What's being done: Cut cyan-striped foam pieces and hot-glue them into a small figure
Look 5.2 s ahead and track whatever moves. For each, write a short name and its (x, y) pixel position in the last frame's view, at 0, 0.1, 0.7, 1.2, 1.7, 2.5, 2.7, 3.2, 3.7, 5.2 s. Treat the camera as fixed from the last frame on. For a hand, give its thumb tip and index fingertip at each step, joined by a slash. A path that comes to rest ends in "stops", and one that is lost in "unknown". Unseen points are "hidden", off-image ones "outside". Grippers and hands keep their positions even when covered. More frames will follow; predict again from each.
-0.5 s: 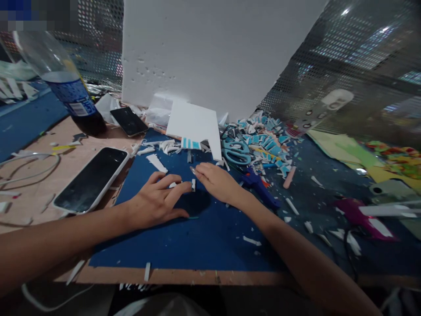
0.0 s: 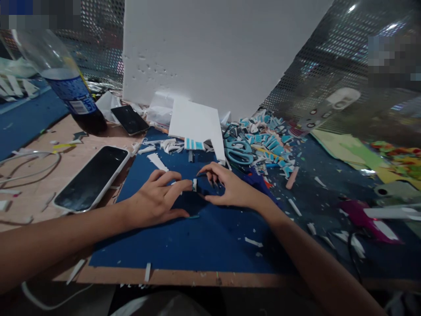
rounded triangular white foam piece: (176, 187) (176, 187) (176, 187) (181, 191) (185, 187) stops
left hand: (189, 208)/(189, 189) (188, 207)/(189, 188) (178, 195)/(183, 172) (181, 191)/(185, 171) (182, 184)/(184, 177) (183, 188)/(185, 179) (180, 189)/(183, 178) (172, 199)/(171, 167) (174, 201)/(177, 170) (183, 188)/(184, 168)
right hand: (205, 197)/(199, 176) (204, 197)/(198, 176) (203, 195)/(197, 177) (202, 197)/(196, 176) (209, 176)/(203, 184) (201, 180)/(206, 195) (199, 182)/(204, 196) (198, 185)/(203, 199) (198, 185)/(204, 199) (200, 180)/(209, 196)

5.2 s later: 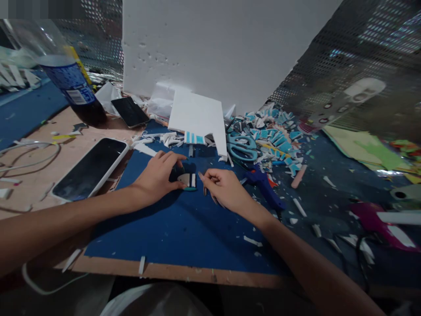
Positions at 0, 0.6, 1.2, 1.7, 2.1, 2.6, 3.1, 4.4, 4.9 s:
small white foam strip: (193, 180) (193, 180) (193, 180) (193, 180) (193, 180) (193, 180) (193, 180) (185, 180) (186, 179)
left hand: (182, 183)/(185, 162) (183, 183)/(185, 162) (182, 183)/(184, 163) (182, 183)/(185, 162) (182, 182)/(184, 162) (183, 181)/(185, 162) (181, 184)/(183, 162) (167, 181)/(175, 160) (166, 181)/(173, 162)
right hand: (199, 175)/(209, 192) (200, 178)/(210, 192) (201, 178)/(213, 189) (202, 180)/(204, 188) (200, 180)/(201, 185) (204, 177)/(208, 180) (201, 192)/(198, 172) (193, 187)/(190, 173) (192, 187)/(192, 172)

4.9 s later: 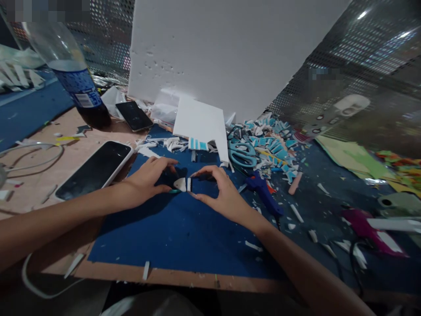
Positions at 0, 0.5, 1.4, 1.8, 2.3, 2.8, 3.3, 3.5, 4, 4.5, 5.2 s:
white foam sheet with cyan stripes: (201, 123) (201, 123) (201, 123) (201, 123) (201, 123) (202, 119) (208, 114) (220, 109) (220, 105) (212, 108) (200, 124)
left hand: (169, 185)/(177, 166) (171, 185)/(179, 165) (172, 185)/(179, 166) (171, 185)/(178, 164) (179, 161)/(175, 161) (197, 141)/(195, 146) (193, 139)/(190, 152) (193, 139)/(190, 151) (192, 136)/(193, 146) (196, 141)/(192, 151) (200, 139)/(192, 153)
right hand: (195, 192)/(196, 177) (196, 193)/(197, 178) (196, 193)/(197, 178) (197, 194)/(198, 176) (225, 160)/(226, 158) (199, 136)/(209, 152) (201, 132)/(209, 149) (210, 129)/(216, 147) (219, 127)/(215, 142) (205, 137)/(209, 146) (204, 135)/(209, 151)

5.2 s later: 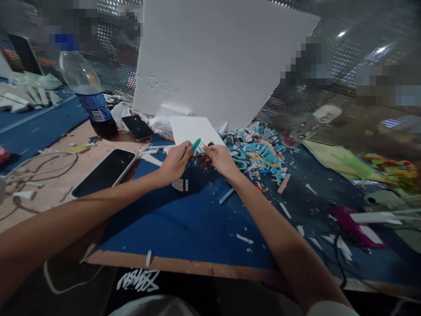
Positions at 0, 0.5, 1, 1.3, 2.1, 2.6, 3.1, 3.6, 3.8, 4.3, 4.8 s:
white foam sheet with cyan stripes: (195, 133) (186, 133) stops
small white foam strip: hidden hidden (205, 136) (197, 145) (179, 166) (179, 165) (180, 167) stops
blue hot glue gun: (251, 184) (251, 184) (251, 184) (251, 184) (251, 184) (249, 184) (235, 157) (220, 173) stops
left hand: (194, 144)/(188, 157) (194, 144)/(190, 157) (209, 161)/(202, 130) (206, 160)/(215, 134) (180, 168)/(188, 163) (183, 171)/(184, 156) (183, 173)/(177, 153) (184, 175)/(179, 155) stops
right hand: (197, 141)/(202, 155) (205, 139)/(204, 151) (206, 133)/(210, 156) (199, 139)/(210, 159) (234, 192)/(239, 180) (253, 190)/(259, 184) (223, 170)/(225, 179) (210, 184)/(212, 188) stops

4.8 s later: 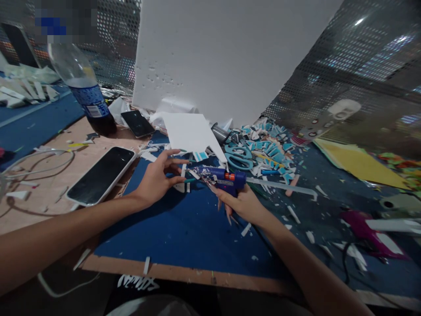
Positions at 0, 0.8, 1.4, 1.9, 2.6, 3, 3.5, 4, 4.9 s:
small white foam strip: (184, 170) (183, 170) (184, 169) (183, 169) (183, 169) (195, 180) (200, 187) (204, 179) (198, 184)
blue hot glue gun: (223, 177) (223, 177) (239, 190) (251, 192) stops
left hand: (186, 177)/(181, 154) (185, 175)/(180, 153) (185, 174)/(180, 151) (185, 174)/(180, 151) (185, 174)/(179, 151) (198, 187)/(194, 157) (200, 193)/(197, 158) (190, 191)/(185, 153) (187, 192)/(186, 165)
right hand: (210, 189)/(214, 192) (211, 188)/(216, 192) (228, 201)/(249, 191) (224, 204)/(223, 192) (211, 189)/(206, 185) (204, 167)/(207, 177) (201, 176)/(202, 181) (204, 168)/(211, 177) (199, 173)/(205, 180)

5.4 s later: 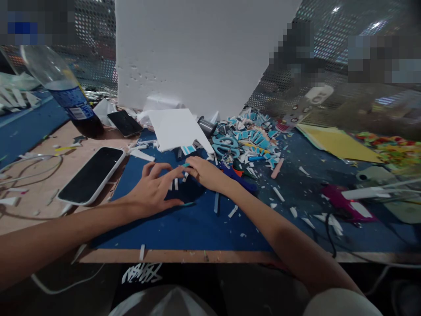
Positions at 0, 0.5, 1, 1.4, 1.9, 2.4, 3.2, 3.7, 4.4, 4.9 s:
rounded triangular white foam piece: (170, 185) (170, 185) (170, 185) (170, 185) (170, 185) (170, 185) (170, 185) (169, 178) stops
small white foam strip: (176, 184) (176, 184) (176, 184) (176, 184) (176, 184) (176, 184) (176, 184) (177, 174) stops
left hand: (181, 196)/(187, 166) (183, 197)/(189, 166) (173, 196)/(173, 160) (171, 195)/(169, 164) (170, 193)/(168, 168) (170, 192)/(167, 166) (165, 194)/(164, 168) (166, 186)/(165, 162) (168, 184)/(166, 163) (169, 188)/(167, 164)
right hand: (185, 167)/(188, 172) (186, 165)/(188, 169) (191, 184)/(190, 170) (192, 183)/(189, 170) (191, 184)/(186, 171) (189, 187)/(185, 177) (189, 185)/(188, 182) (191, 182)/(191, 180) (193, 179)/(194, 180) (194, 184)/(194, 180)

